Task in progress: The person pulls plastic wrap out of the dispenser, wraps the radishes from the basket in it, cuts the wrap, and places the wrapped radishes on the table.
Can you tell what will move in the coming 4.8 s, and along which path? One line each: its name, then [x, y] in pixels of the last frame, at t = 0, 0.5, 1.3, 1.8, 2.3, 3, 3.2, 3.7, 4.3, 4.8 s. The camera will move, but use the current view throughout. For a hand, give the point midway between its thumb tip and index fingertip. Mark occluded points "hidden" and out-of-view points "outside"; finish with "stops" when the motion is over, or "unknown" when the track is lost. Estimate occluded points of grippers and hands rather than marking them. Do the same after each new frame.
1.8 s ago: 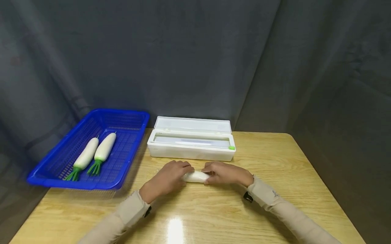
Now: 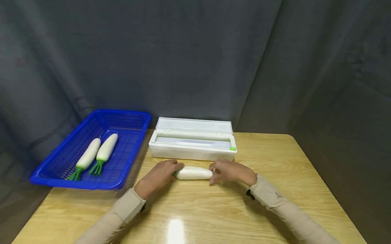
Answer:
white radish in plastic wrap: [190, 173] [191, 174] [190, 172] [194, 172] [198, 166] [204, 161] [204, 161] [215, 162] [232, 159] [252, 158]
left hand: [180, 177] [175, 173] [176, 176] [188, 176] [193, 173] [206, 167] [207, 166] [189, 152] [181, 152] [180, 152]
right hand: [217, 182] [223, 182] [218, 177] [219, 175] [213, 163] [209, 156] [209, 155] [216, 153] [234, 149] [253, 148]

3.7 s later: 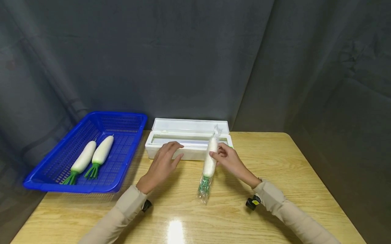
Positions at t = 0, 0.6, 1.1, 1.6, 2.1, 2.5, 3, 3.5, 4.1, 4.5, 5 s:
white radish in plastic wrap: [210, 163] [227, 160] [248, 158] [260, 161] [264, 164] [263, 165] [260, 165] [260, 158] stops
left hand: [185, 153] [177, 153] [177, 152] [176, 152] [176, 153] [176, 151] [177, 150] [176, 150] [175, 146] [174, 145] [171, 143]
right hand: [212, 153] [230, 149] [250, 147] [262, 154] [266, 158] [265, 160] [262, 150] [236, 145] [216, 150] [216, 148] [216, 147]

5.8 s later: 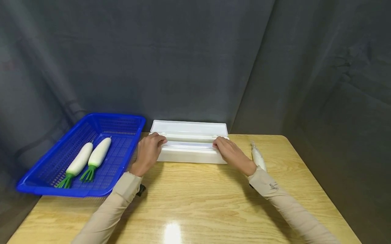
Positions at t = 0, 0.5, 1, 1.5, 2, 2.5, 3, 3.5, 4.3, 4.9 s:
left hand: [167, 142] [167, 141] [166, 140] [163, 138] [162, 137] [160, 137] [159, 136] [157, 137] [154, 142] [153, 142]
right hand: [216, 147] [220, 147] [221, 146] [222, 145] [224, 145] [227, 144] [229, 144] [231, 146] [232, 151] [234, 153]

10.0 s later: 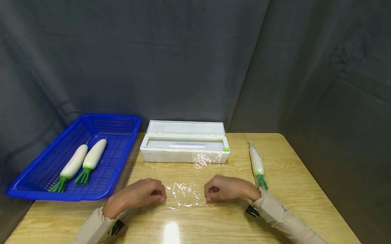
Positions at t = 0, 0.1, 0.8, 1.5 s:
left hand: [165, 203] [166, 202] [167, 181] [148, 159]
right hand: [210, 202] [209, 197] [208, 171] [213, 161]

